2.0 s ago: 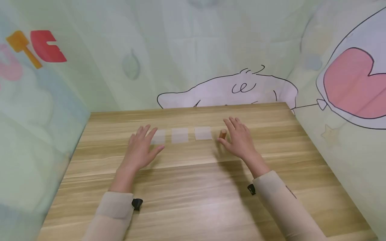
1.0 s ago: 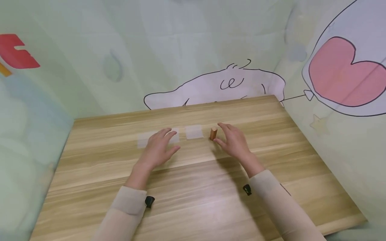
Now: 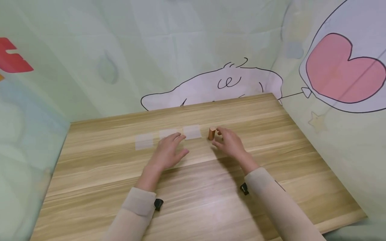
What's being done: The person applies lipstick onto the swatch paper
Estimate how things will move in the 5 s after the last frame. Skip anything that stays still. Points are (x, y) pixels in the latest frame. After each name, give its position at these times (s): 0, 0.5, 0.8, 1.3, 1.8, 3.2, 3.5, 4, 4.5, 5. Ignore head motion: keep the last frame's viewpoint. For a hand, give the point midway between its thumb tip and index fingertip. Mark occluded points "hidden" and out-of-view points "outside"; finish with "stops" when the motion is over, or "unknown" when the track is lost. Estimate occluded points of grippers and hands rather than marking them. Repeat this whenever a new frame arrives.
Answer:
rose-gold lipstick tube: (211, 137) (211, 137) (211, 137) (211, 137) (212, 136) (204, 136) (200, 137) (190, 140) (186, 142) (180, 144)
rose-gold lipstick cap: (212, 132) (212, 132) (212, 132) (212, 132) (212, 131) (204, 131) (199, 133) (187, 137) (175, 141) (168, 144)
right hand: (206, 135) (205, 137) (204, 136) (203, 138) (203, 138) (197, 139) (192, 140) (181, 142) (174, 144) (168, 147)

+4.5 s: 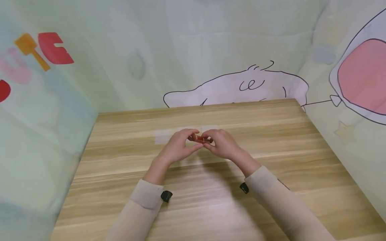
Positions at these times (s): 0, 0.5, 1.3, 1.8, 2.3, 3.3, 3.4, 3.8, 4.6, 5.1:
rose-gold lipstick tube: (207, 141) (202, 141) (198, 142) (198, 142) (202, 137) (205, 135) stops
rose-gold lipstick cap: (197, 139) (190, 141) (187, 142) (187, 143) (176, 140) (168, 140) (166, 140) (158, 139) (144, 142) (136, 145)
left hand: (194, 138) (190, 143) (185, 144) (183, 144) (175, 142) (166, 142) (165, 143) (157, 142) (144, 144) (136, 147)

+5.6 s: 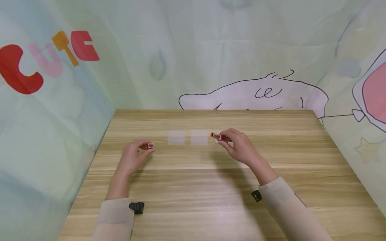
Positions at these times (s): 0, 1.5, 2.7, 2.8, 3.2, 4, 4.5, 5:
rose-gold lipstick tube: (221, 137) (219, 138) (219, 138) (219, 138) (217, 140) (212, 142) (209, 144) (206, 145)
left hand: (147, 146) (144, 146) (169, 140) (170, 140) (180, 142) (190, 143) (194, 143) (197, 145)
right hand: (211, 140) (211, 141) (210, 141) (210, 141) (208, 142) (204, 144) (201, 146) (199, 147)

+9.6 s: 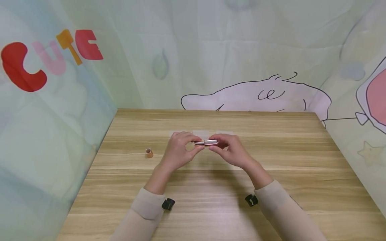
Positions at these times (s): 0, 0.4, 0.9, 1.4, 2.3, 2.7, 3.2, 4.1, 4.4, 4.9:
rose-gold lipstick tube: (206, 143) (206, 144) (209, 145) (211, 143) (211, 143) (212, 141) (215, 136) stops
left hand: (196, 144) (196, 145) (197, 145) (199, 144) (202, 143) (203, 143) (194, 142) (173, 142) (167, 141) (165, 141)
right hand: (201, 145) (202, 146) (205, 147) (206, 144) (208, 143) (207, 140) (210, 137) stops

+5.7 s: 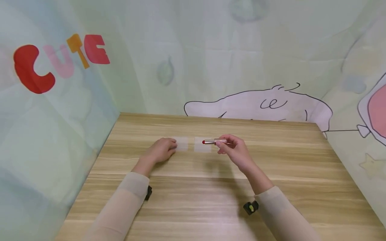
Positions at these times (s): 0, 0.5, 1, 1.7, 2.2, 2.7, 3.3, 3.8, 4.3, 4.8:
rose-gold lipstick tube: (215, 141) (206, 141) (195, 139) (190, 140) (189, 139) (188, 139) (188, 144) (200, 133) (214, 130) (217, 132)
left hand: (170, 147) (171, 148) (171, 149) (171, 149) (170, 150) (170, 150) (170, 150) (172, 148) (188, 147) (194, 150)
right hand: (209, 141) (201, 141) (189, 140) (184, 140) (182, 140) (181, 140) (181, 144) (193, 134) (207, 131) (211, 132)

